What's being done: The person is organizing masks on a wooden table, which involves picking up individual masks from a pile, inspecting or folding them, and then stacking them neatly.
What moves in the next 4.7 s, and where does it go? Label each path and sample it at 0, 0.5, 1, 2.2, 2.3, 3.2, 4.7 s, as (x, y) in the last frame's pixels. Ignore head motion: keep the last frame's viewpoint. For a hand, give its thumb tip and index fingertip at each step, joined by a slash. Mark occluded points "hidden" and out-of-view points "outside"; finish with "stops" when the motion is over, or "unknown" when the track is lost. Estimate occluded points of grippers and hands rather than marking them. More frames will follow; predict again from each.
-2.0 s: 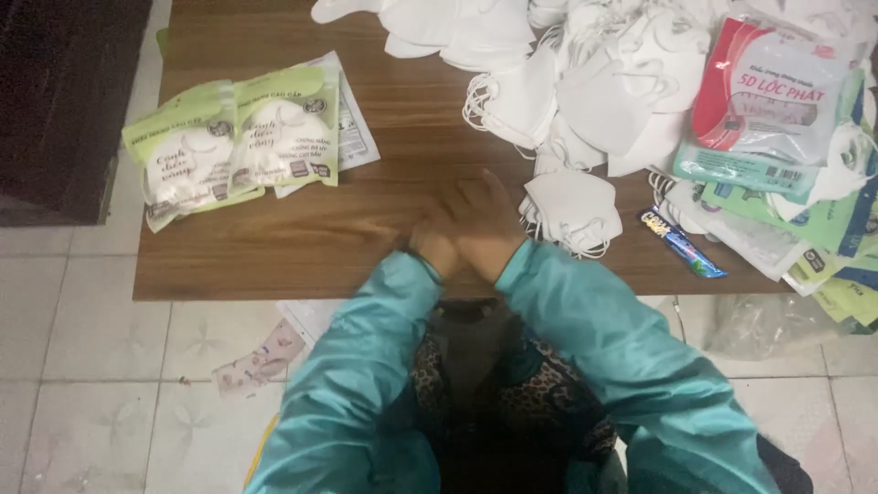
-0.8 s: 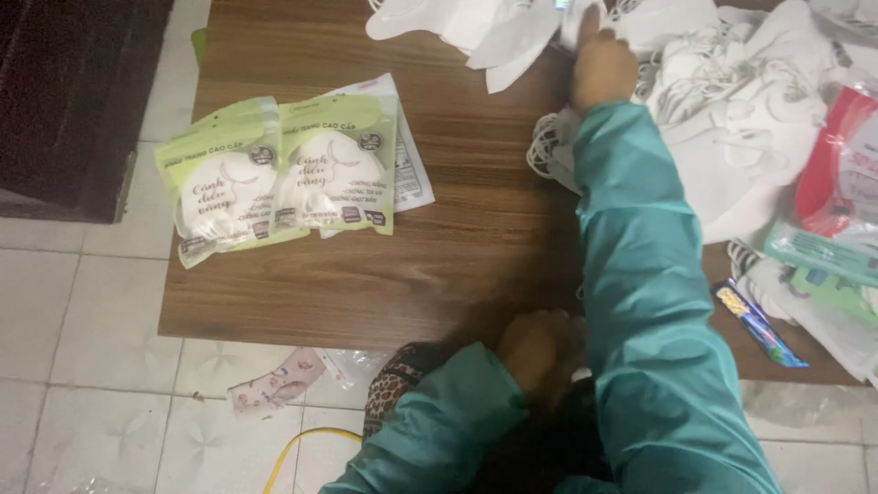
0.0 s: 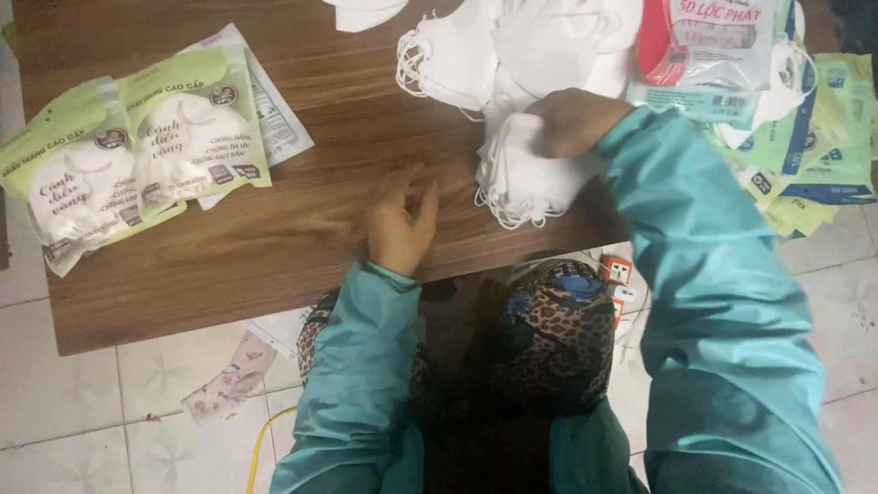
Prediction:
pile of white face masks: (532, 165) (525, 162) (521, 162) (501, 171) stops
left hand: (433, 187)/(419, 165) (441, 194)/(429, 177) (444, 202)/(432, 185) (437, 185)/(393, 150) (442, 175)/(404, 136) (423, 150)/(423, 136) (384, 143)/(392, 138)
right hand: (539, 152)/(532, 128) (524, 158)/(532, 119) (518, 161)/(538, 122) (508, 157)/(520, 127) (517, 159)/(528, 127) (517, 140)/(513, 127) (492, 170)/(495, 141)

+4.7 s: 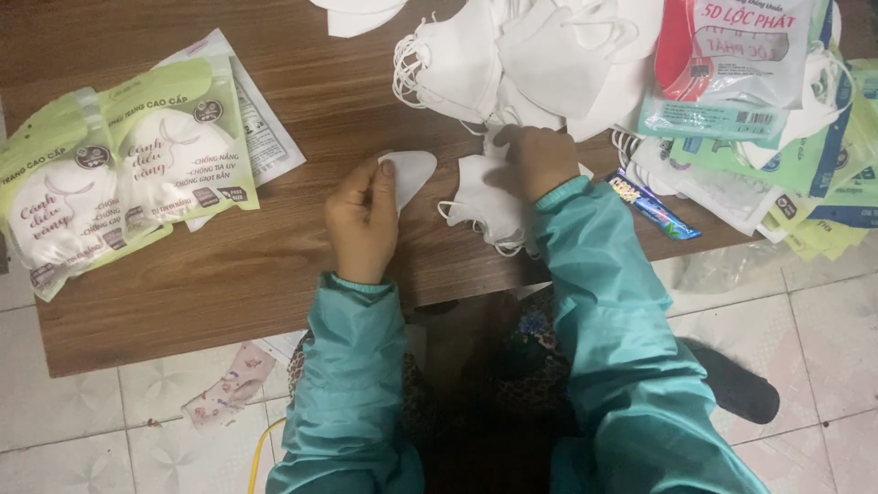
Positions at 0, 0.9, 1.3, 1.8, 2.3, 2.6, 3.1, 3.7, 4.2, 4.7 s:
stack of folded white masks: (406, 178) (436, 202) (437, 204) (407, 181) (406, 182) (418, 188) (438, 215) (439, 207) (412, 182) (414, 184)
white face mask: (491, 192) (454, 208) (451, 209) (408, 181) (407, 182) (420, 188) hidden hidden hidden hidden
white face mask: hidden hidden hidden hidden (512, 168) (487, 212) (455, 223) (447, 213) (413, 183) (415, 185)
left hand: (381, 166)/(390, 159) (395, 176)/(409, 168) (403, 177)/(414, 167) (372, 167)/(378, 150) (379, 169)/(385, 151) (394, 176)/(401, 162) (417, 187)/(428, 177) (415, 184)/(420, 172) (382, 173)/(386, 157) (389, 174)/(391, 159)
right hand: (497, 177)/(501, 146) (446, 181)/(450, 170) (444, 185)/(448, 171) (508, 180)/(520, 133) (520, 166)/(514, 145) (471, 194)/(480, 175) (433, 205)/(447, 189) (434, 202)/(450, 179) (509, 178)/(522, 139) (518, 172)/(519, 153)

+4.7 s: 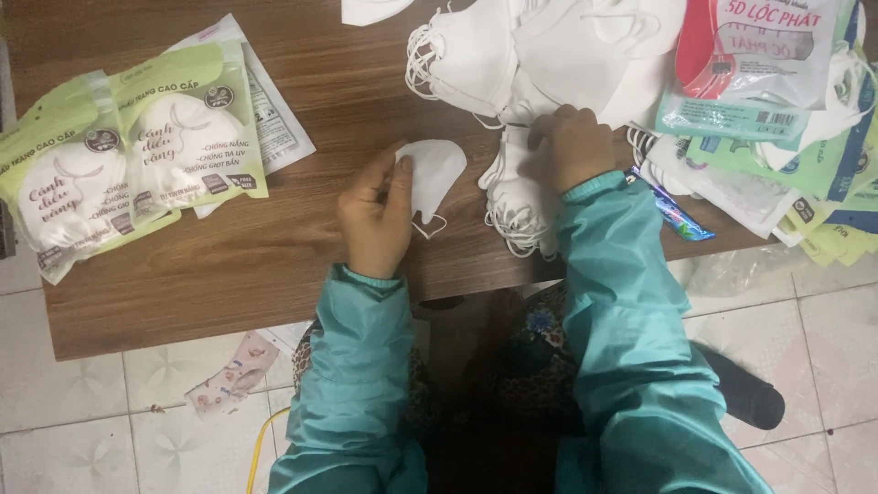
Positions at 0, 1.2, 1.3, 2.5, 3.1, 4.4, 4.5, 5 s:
stack of folded white masks: (429, 174) (456, 208) (457, 207) (430, 173) (456, 201) (427, 170) stops
white face mask: (524, 165) (464, 212) (465, 212) (431, 174) hidden hidden hidden hidden
white face mask: hidden hidden hidden (527, 159) (467, 204) (428, 170) stops
left hand: (404, 163)/(406, 148) (423, 174)/(435, 166) (440, 185)/(440, 169) (400, 165)/(400, 149) (413, 174)/(418, 161) (391, 162)/(387, 144) stops
right hand: (532, 166)/(533, 146) (451, 189)/(463, 174) (449, 188)/(461, 173) (553, 139)/(549, 129) (459, 183)/(464, 160) (531, 174)/(536, 135) (539, 162)/(539, 130) (542, 135)/(542, 127)

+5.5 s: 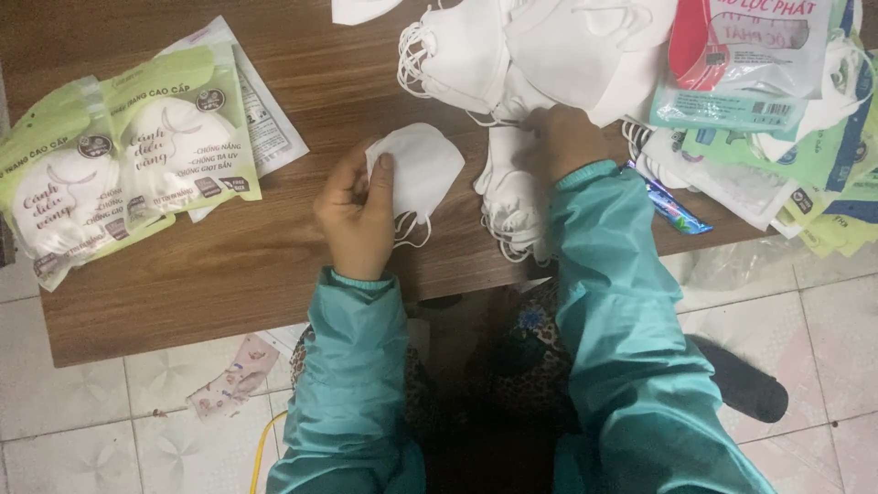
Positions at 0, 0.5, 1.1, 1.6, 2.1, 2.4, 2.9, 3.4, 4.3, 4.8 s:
stack of folded white masks: (416, 169) (414, 170) (411, 168) (402, 166) (440, 201) (441, 202) (433, 197) (417, 174) (407, 176) (428, 182)
white face mask: hidden (516, 157) (507, 148) (481, 201) (455, 205) (454, 204) (436, 197) (420, 174) (412, 176) hidden
white face mask: hidden hidden hidden hidden hidden hidden hidden (516, 149) (493, 154) (452, 190)
left hand: (383, 161)/(379, 143) (383, 163)/(379, 145) (382, 164)/(370, 144) (373, 162)/(370, 146) (401, 171)/(404, 157) (400, 171)/(407, 158) (404, 169)/(388, 130) (398, 172)/(399, 146) (404, 165)/(392, 153) (407, 162)/(417, 157)
right hand: (526, 155)/(528, 127) (534, 136)/(530, 123) (537, 108)/(535, 96) (492, 158)/(486, 151) (454, 165)/(452, 158) (452, 166)/(451, 157) (432, 192)/(443, 156) (528, 136)/(541, 113) (521, 133)/(523, 124) (474, 162)/(475, 148)

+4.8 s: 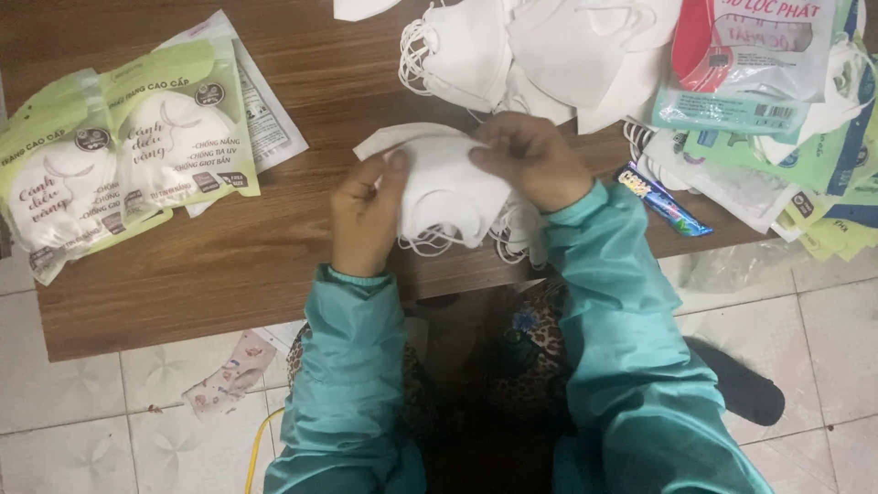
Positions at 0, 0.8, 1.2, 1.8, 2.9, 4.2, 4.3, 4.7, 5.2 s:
pile of white face masks: (521, 222) (519, 203) (536, 130) stops
stack of folded white masks: (425, 178) (413, 169) (413, 170) (414, 170) (435, 190) (424, 180) (424, 180) (424, 179) (402, 166)
white face mask: (450, 187) (421, 172) (423, 172) (423, 173) hidden hidden hidden hidden hidden
white face mask: hidden hidden hidden (559, 100) (453, 198) (431, 180) (431, 180) (431, 179) (412, 166)
white face mask: hidden hidden hidden hidden hidden (549, 99) (549, 99) (547, 94) (492, 125)
left hand: (405, 157)/(414, 154) (378, 156)/(385, 143) (386, 162)/(381, 146) (386, 162)/(382, 148) (397, 161)/(418, 165) (397, 167)/(398, 155) (398, 167)/(396, 154) (398, 167)/(398, 153) (384, 160)/(380, 147)
right hand: (472, 159)/(472, 145) (519, 193)/(538, 156) (570, 112)/(583, 57) (573, 110)/(586, 85) (456, 181)/(463, 170) (560, 115)/(584, 72) (561, 112)/(588, 72) (567, 104)/(584, 76) (522, 118)/(520, 100)

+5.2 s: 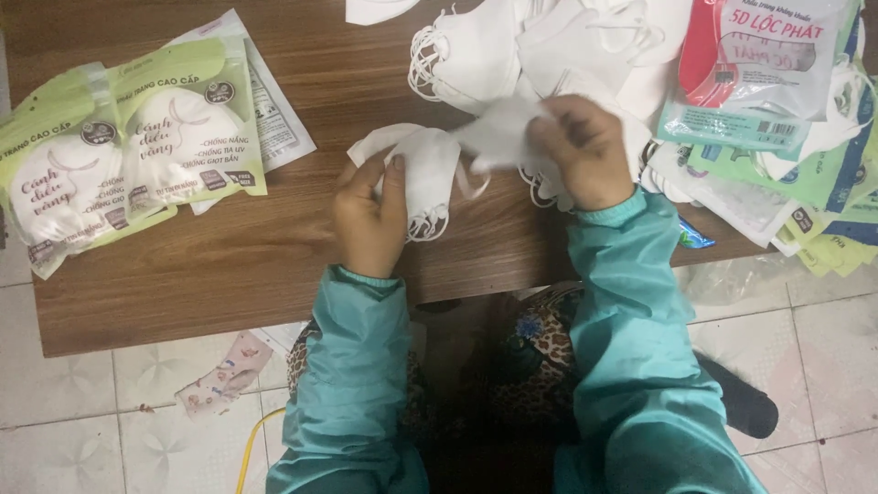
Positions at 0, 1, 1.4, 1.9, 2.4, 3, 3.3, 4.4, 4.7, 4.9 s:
stack of folded white masks: (416, 172) (448, 202) (437, 186) (435, 188) (433, 189) (430, 185) (426, 181) (435, 179) (442, 179) (446, 180)
white face mask: (505, 134) (459, 212) (444, 189) (442, 191) (440, 191) (437, 188) (433, 184) hidden hidden hidden
white face mask: hidden hidden hidden (559, 132) (543, 142) (526, 141) (511, 178) (444, 183) (451, 182) (453, 185)
left hand: (398, 165)/(394, 152) (427, 177)/(434, 179) (411, 166)/(417, 160) (414, 173)/(410, 161) (412, 174)/(410, 163) (407, 166)/(408, 159) (404, 162)/(407, 155) (398, 169)/(395, 161) (409, 167)/(404, 155) (411, 168)/(408, 159)
right hand: (535, 129)/(534, 112) (459, 180)/(458, 170) (579, 126)/(587, 108) (580, 128)/(586, 110) (577, 114)/(585, 77) (538, 121)/(542, 112) (546, 136)/(546, 125) (604, 118)/(608, 109) (668, 145)/(667, 137) (623, 168)/(637, 148)

